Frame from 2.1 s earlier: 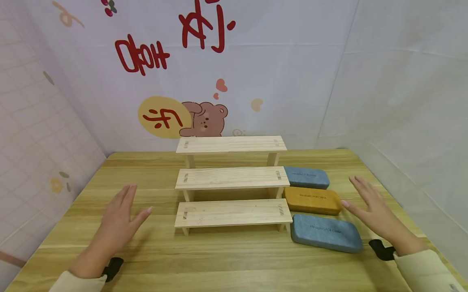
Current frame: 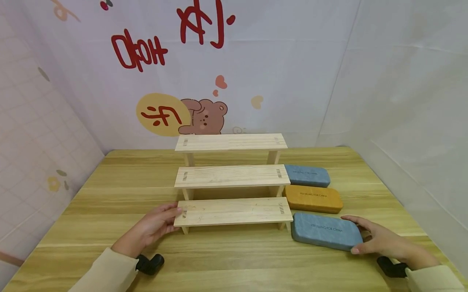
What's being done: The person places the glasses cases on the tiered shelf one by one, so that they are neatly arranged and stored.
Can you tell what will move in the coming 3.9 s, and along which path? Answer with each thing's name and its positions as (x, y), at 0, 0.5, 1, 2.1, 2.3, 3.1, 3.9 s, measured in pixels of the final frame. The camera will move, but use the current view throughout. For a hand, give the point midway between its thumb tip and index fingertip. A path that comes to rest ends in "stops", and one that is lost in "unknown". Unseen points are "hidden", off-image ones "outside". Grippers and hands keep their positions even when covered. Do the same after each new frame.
blue glasses case: (327, 231) (327, 231) (330, 231) (340, 185) (335, 174) (299, 139) (257, 127)
right hand: (346, 232) (348, 234) (355, 230) (366, 189) (361, 178) (322, 142) (278, 124)

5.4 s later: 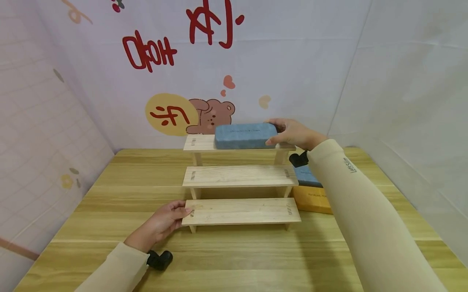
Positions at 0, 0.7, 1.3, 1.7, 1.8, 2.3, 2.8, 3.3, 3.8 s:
right hand: (265, 131) (264, 132) (293, 120) (327, 129) (333, 134) (346, 158) (347, 178) (348, 191) (342, 198)

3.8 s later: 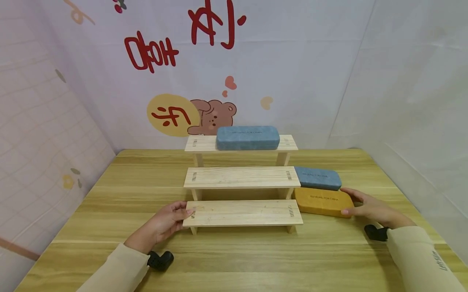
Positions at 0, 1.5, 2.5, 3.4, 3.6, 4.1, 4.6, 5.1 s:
orange glasses case: (324, 202) (332, 197) (338, 184) (298, 176) (289, 175) (270, 172) (260, 171) (252, 172)
right hand: (345, 200) (352, 197) (360, 187) (318, 178) (309, 176) (291, 170) (280, 168) (272, 170)

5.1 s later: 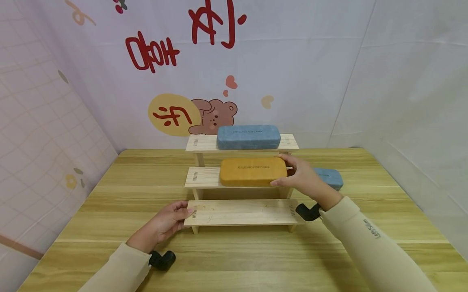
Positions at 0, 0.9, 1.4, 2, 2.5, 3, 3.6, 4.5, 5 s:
right hand: (273, 169) (269, 169) (269, 168) (272, 167) (292, 163) (312, 155) (322, 153) (327, 167) (331, 175)

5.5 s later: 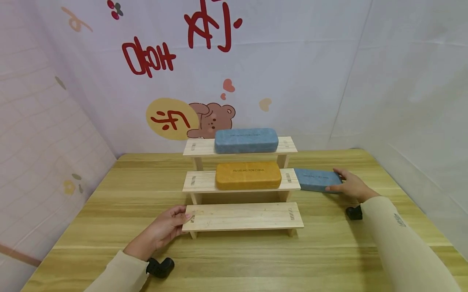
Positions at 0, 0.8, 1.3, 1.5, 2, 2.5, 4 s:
blue glasses case: (318, 181) (319, 181) (318, 178) (319, 174) (328, 174) (347, 173) (295, 216)
right hand: (331, 179) (332, 180) (334, 177) (338, 174) (348, 173) (364, 174) (317, 206)

